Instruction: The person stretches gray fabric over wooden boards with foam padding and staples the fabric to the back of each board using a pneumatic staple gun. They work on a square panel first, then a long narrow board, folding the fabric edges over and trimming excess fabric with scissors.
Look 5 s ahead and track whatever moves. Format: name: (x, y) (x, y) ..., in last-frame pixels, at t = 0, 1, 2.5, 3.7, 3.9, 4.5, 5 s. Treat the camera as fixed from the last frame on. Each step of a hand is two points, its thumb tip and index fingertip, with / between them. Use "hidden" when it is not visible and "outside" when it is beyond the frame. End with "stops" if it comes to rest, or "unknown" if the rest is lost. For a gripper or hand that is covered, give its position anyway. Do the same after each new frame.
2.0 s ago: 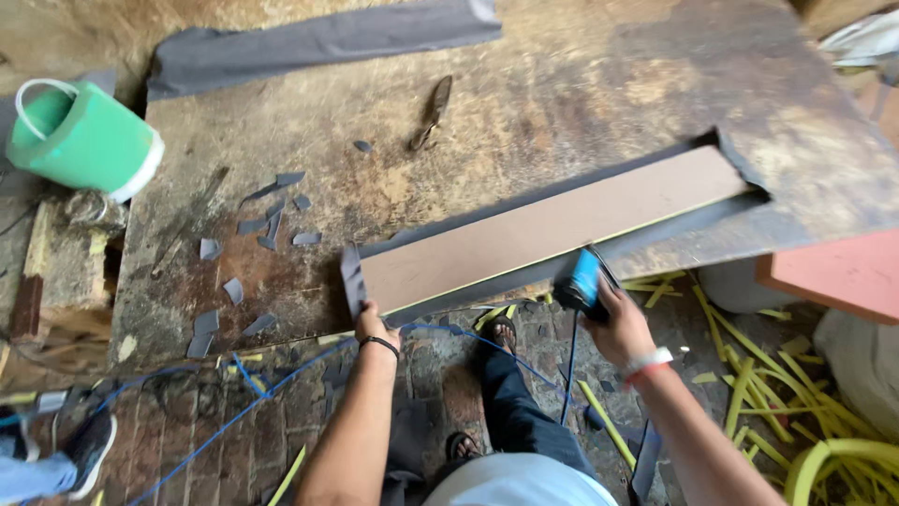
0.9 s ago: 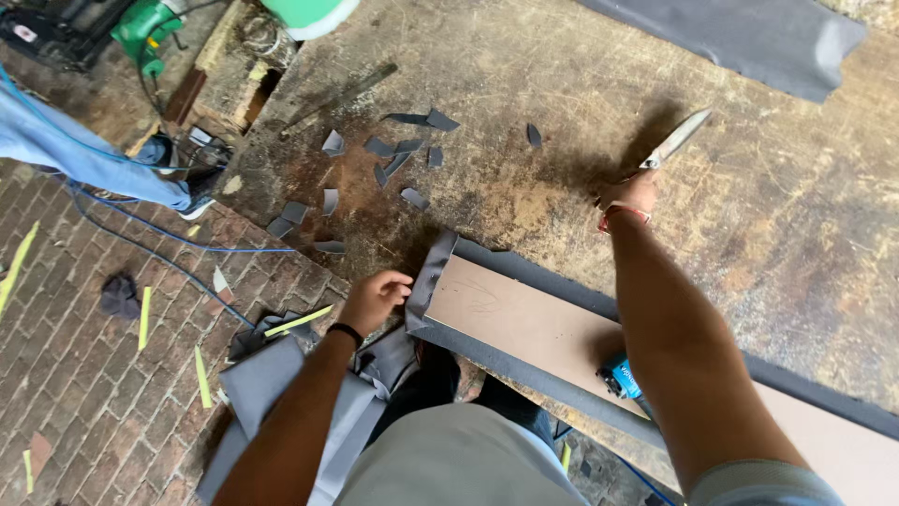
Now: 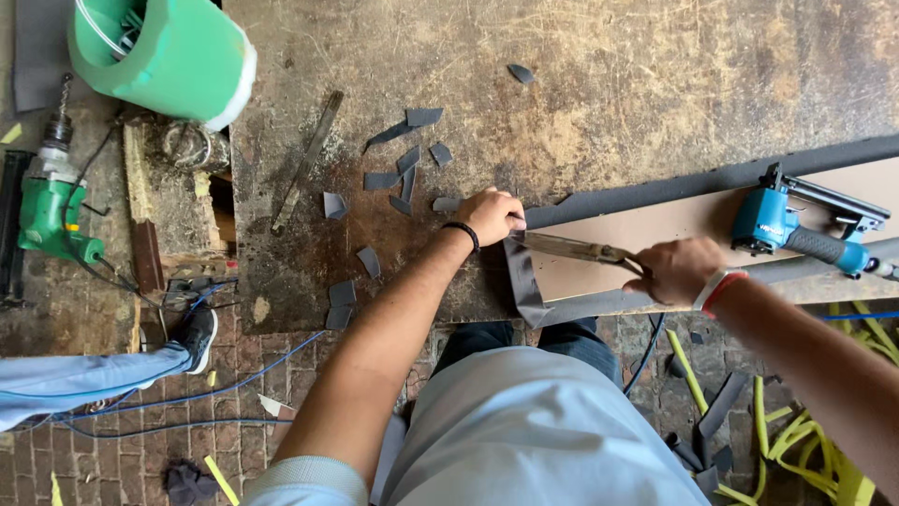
long board with gray fabric: (730, 229) (733, 228) (724, 212) (705, 199) (698, 193) (700, 190) (694, 198)
large metal scissors: (597, 253) (592, 263) (646, 333) (616, 272) (610, 266) (605, 264) (600, 267)
small gray fabric scrap: hidden (497, 223) (410, 236) stops
left hand: (523, 225)/(518, 221) (504, 219)/(503, 219) (549, 309)/(531, 295) (558, 297)/(525, 297) (538, 295)/(531, 298) (531, 293)/(524, 297) (530, 309)/(526, 316)
right hand: (626, 288)/(648, 273) (615, 303)/(636, 299) (675, 362)/(703, 375) (660, 273)/(692, 260) (656, 266)/(687, 253) (645, 267)/(679, 247) (639, 276)/(666, 256)

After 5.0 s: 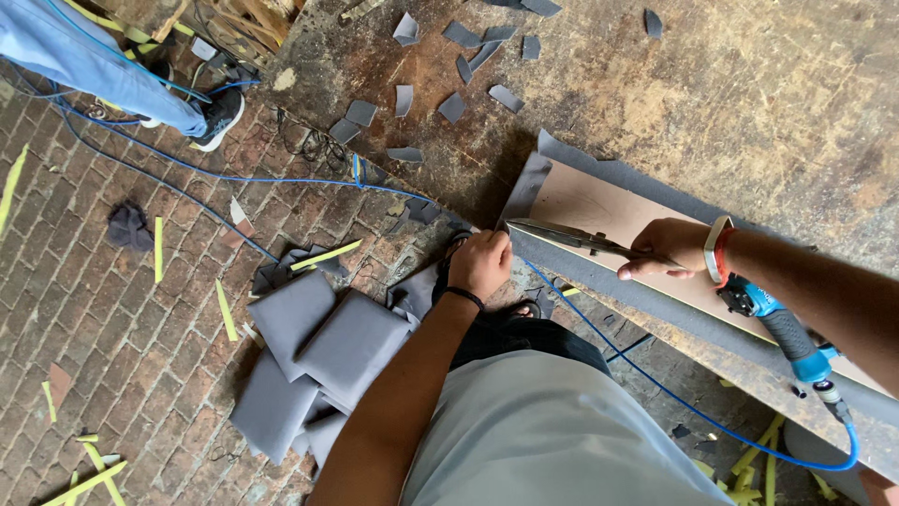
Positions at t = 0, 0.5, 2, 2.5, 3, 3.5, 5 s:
long board with gray fabric: (709, 267) (708, 277) (703, 274) (700, 272) (709, 275) (709, 275) (676, 244)
large metal scissors: (593, 243) (528, 314) (459, 283) (469, 269) (471, 260) (558, 340) (863, 498)
left hand: (508, 246)/(501, 248) (487, 229)/(483, 231) (495, 211)/(484, 208) (487, 208)/(482, 211) (485, 209)/(481, 210) (517, 247)/(520, 256) outside
right hand: (619, 276)/(654, 277) (539, 367)/(541, 379) (441, 313)/(428, 326) (446, 295)/(435, 309) (440, 285)/(435, 309) (523, 364)/(507, 386) outside

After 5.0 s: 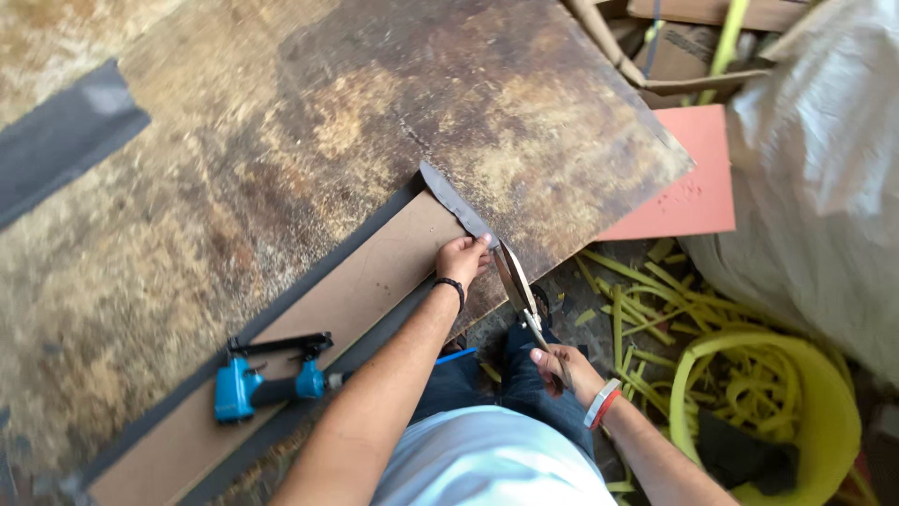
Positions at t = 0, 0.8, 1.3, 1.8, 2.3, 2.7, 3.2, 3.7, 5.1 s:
long board with gray fabric: (288, 344) (284, 357) (283, 351) (288, 354) (290, 353) (286, 356) (298, 355) (325, 346) (293, 362)
large metal scissors: (528, 312) (530, 288) (541, 284) (566, 269) (514, 223) (535, 234) (462, 270) (424, 255) (486, 216)
square gray fabric scrap: hidden hidden hidden hidden (477, 240) (510, 257) (435, 323) stops
left hand: (489, 234)/(488, 244) (477, 247)/(480, 252) (477, 248)/(480, 253) (470, 243)/(474, 250) (474, 238)/(476, 244) (507, 262)/(507, 265) (433, 194)/(425, 198) (446, 186)/(438, 194) (435, 205)/(428, 210)
right hand: (533, 350)/(547, 372) (537, 326)/(559, 340) (549, 324)/(576, 332) (582, 309)/(606, 310) (539, 242)/(549, 214) (554, 260)/(574, 266) (475, 304)/(483, 336) (423, 284)/(425, 313) (518, 228)/(530, 254)

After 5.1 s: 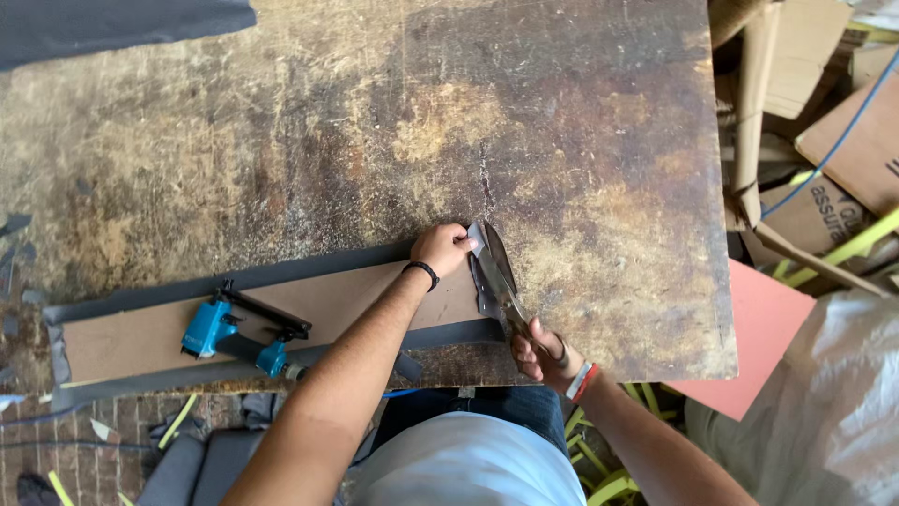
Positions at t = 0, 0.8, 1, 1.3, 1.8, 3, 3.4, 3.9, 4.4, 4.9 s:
long board with gray fabric: (274, 318) (274, 317) (275, 316) (275, 316) (275, 316) (275, 316) (278, 314) (270, 322) (331, 329) (330, 325)
blue pneumatic staple gun: (242, 332) (242, 332) (242, 332) (242, 332) (242, 332) (415, 297) (538, 260) stops
large metal scissors: (508, 302) (492, 271) (493, 264) (563, 240) (592, 231) stops
leaf-shaped gray fabric scrap: (475, 238) (469, 246) (470, 250) (434, 267) (366, 269) (167, 159) (136, 154) stops
left hand: (475, 243)/(467, 242) (473, 251)/(463, 249) (471, 260)/(463, 259) (435, 280)/(428, 284) (360, 268)/(367, 268) (281, 196)/(265, 171) (415, 297)/(413, 247) (360, 295)/(366, 277) (495, 259)/(508, 273) (498, 285)/(488, 285)
right hand: (534, 321)/(531, 349) (504, 305)/(524, 321) (492, 304)/(511, 314) (557, 268)/(566, 275) (531, 272)/(538, 257) (437, 322)/(454, 294) (533, 279)/(558, 257) (460, 238)/(475, 230) (479, 281)/(507, 288) (482, 295)/(480, 297)

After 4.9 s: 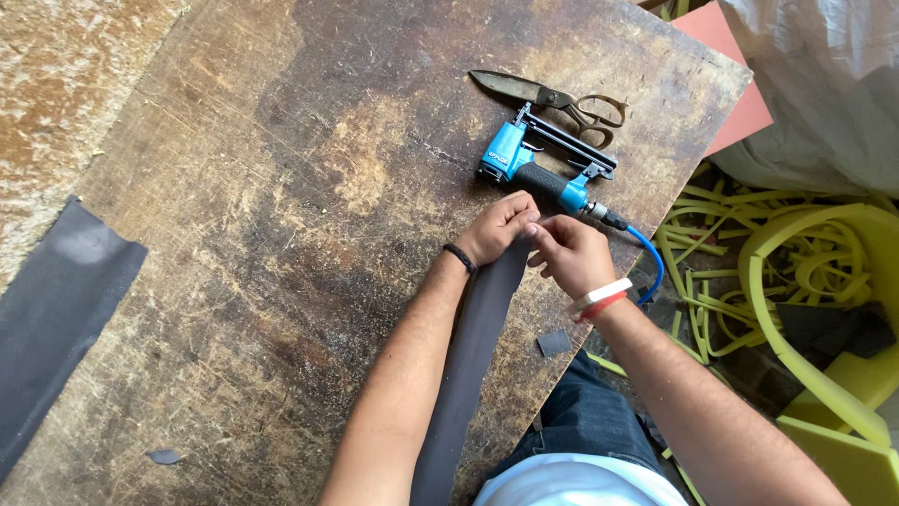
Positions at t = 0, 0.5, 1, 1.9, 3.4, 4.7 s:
long board with gray fabric: (461, 391) (449, 395) (447, 401) (446, 394) (408, 332) (363, 346)
blue pneumatic staple gun: (544, 162) (544, 162) (544, 162) (537, 222) (465, 316) (447, 392)
left hand: (537, 213)/(529, 224) (525, 211)/(517, 221) (494, 229)/(483, 220) (482, 225)/(463, 218) outside (356, 457)/(353, 444)
right hand: (536, 231)/(535, 236) (525, 228)/(524, 240) (498, 217)/(490, 229) (547, 249)/(552, 240) (475, 328)/(483, 298) (328, 483)/(320, 482)

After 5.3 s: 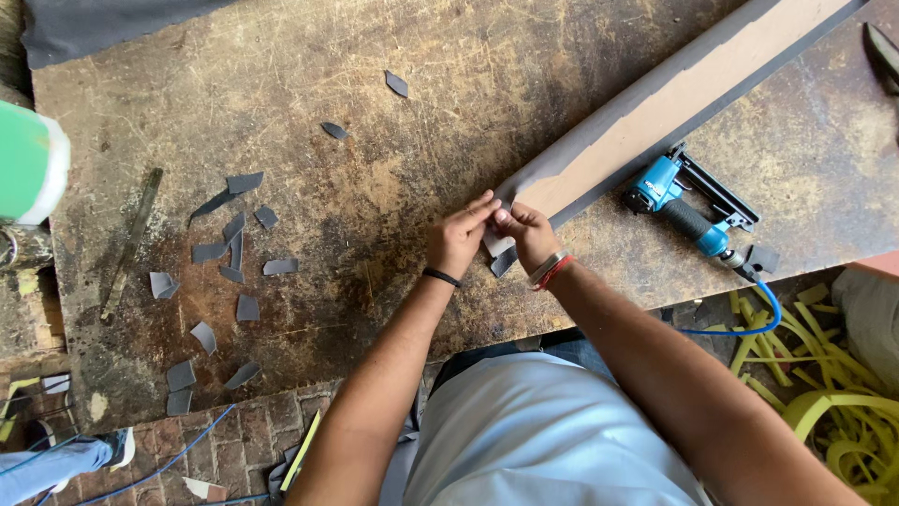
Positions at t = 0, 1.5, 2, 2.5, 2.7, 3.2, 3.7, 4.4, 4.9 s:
long board with gray fabric: (674, 105) (680, 110) (674, 111) (672, 118) (693, 106) (718, 90) (692, 67) (598, 127) (525, 209)
blue pneumatic staple gun: (691, 205) (559, 247) (533, 256) (577, 238) (670, 203) (717, 195) stops
left hand: (482, 218)/(490, 206) (506, 229)/(500, 182) (502, 231)/(501, 180) (499, 234)/(496, 183) (500, 237)/(494, 187) (495, 254)/(496, 208) (451, 214)/(438, 203) (520, 162)/(516, 177) (523, 206)/(499, 179)
right hand: (496, 212)/(491, 217) (547, 268)/(561, 259) (529, 273)/(541, 267) (571, 262)/(581, 226) (645, 230)/(671, 182) (694, 96)/(668, 50) (639, 80)/(659, 57) (643, 79)/(638, 107) (640, 142)/(665, 124)

